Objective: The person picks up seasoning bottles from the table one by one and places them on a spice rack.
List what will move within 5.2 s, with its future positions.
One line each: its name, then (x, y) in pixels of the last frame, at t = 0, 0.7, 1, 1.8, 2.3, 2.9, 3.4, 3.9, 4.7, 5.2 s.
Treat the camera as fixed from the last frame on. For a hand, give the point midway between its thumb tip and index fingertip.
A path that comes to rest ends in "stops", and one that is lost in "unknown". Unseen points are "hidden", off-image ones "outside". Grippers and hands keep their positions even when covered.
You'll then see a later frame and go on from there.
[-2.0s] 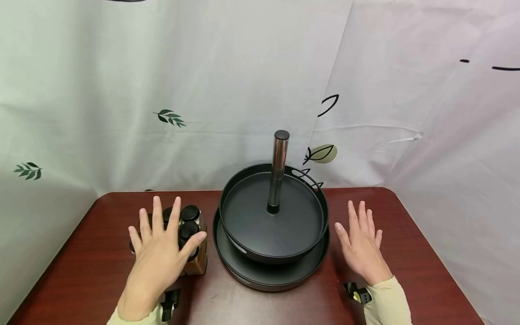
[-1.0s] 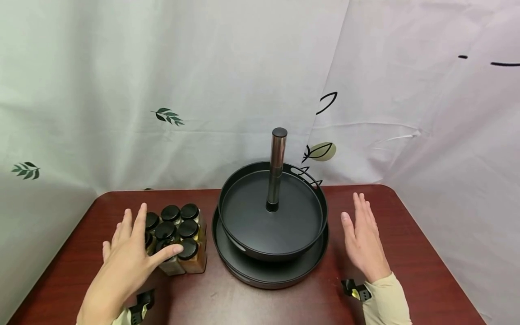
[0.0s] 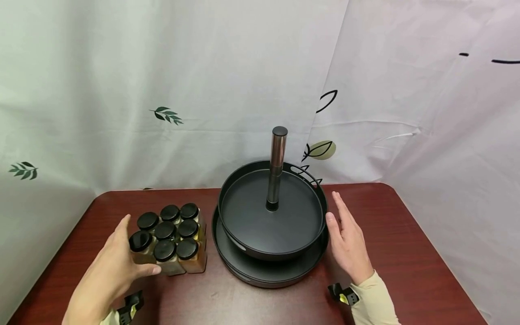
black-lidded glass jar of pale beige seasoning: (143, 246) (143, 246) (144, 245) (143, 245) (140, 242) (130, 234) (129, 224) (133, 217) (163, 208) (178, 206)
left hand: (135, 242) (135, 251) (136, 252) (137, 250) (135, 252) (121, 237) (116, 228) (115, 217) (144, 208) (160, 206)

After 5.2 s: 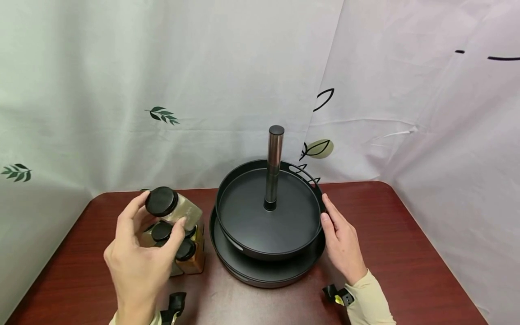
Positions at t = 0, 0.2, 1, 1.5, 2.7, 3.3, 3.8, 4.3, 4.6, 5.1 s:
black-lidded glass jar of pale beige seasoning: (173, 207) (181, 206) (209, 205) (221, 208) (231, 209) (230, 208) (229, 208) (227, 203) stops
left hand: (156, 208) (162, 208) (192, 210) (206, 212) (219, 211) (219, 209) (218, 209) (189, 203) (162, 201) (129, 201)

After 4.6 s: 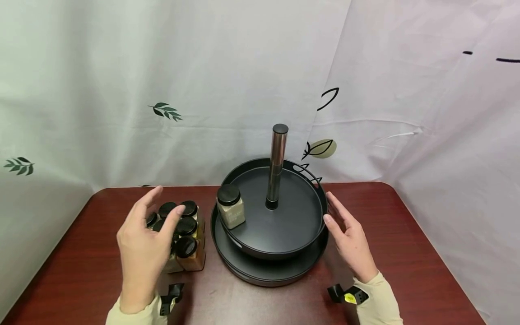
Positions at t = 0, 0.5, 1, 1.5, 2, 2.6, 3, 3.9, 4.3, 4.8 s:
black-lidded glass jar of tan seasoning: (151, 219) (151, 219) (151, 219) (151, 219) (151, 219) (148, 222) (148, 221) (145, 222) (137, 219) (132, 214)
left hand: (164, 198) (131, 197) (124, 203) (121, 213) (133, 218) (142, 220) (145, 223) (136, 225) (126, 217) (118, 208)

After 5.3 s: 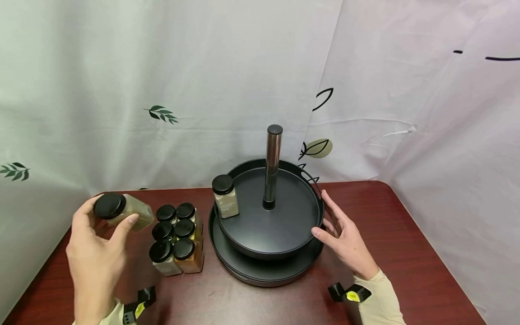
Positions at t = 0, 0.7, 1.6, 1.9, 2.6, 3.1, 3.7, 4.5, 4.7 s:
black-lidded glass jar of tan seasoning: (123, 210) (155, 207) (191, 208) (203, 208) (220, 211) (230, 212) (231, 211) (230, 210) (225, 200)
left hand: (111, 206) (142, 206) (182, 208) (193, 209) (214, 212) (224, 214) (223, 210) (219, 209) (214, 207)

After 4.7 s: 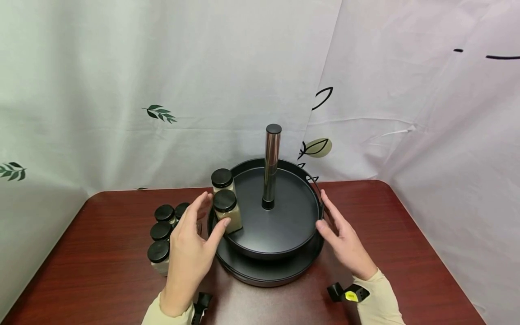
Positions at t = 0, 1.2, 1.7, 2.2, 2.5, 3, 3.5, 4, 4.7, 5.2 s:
left hand: (213, 207) (162, 206) (155, 218) (148, 240) (150, 247) (153, 254) (156, 256) (156, 260) (156, 262) (148, 260)
right hand: (318, 208) (319, 211) (317, 213) (314, 215) (312, 216) stops

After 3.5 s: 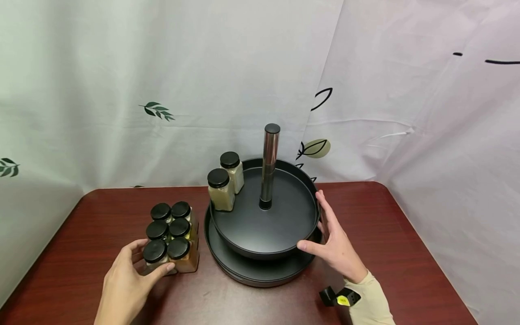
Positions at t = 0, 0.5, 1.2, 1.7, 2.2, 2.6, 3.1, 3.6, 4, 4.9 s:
black-lidded glass jar of white seasoning: (158, 255) (157, 256) (156, 258) (149, 257) (136, 253) (135, 244) (142, 231) (170, 215) (184, 212) (206, 212)
left hand: (152, 255) (152, 259) (152, 261) (143, 259) (132, 253) (129, 244) (137, 231) (162, 219) (182, 216) (207, 216)

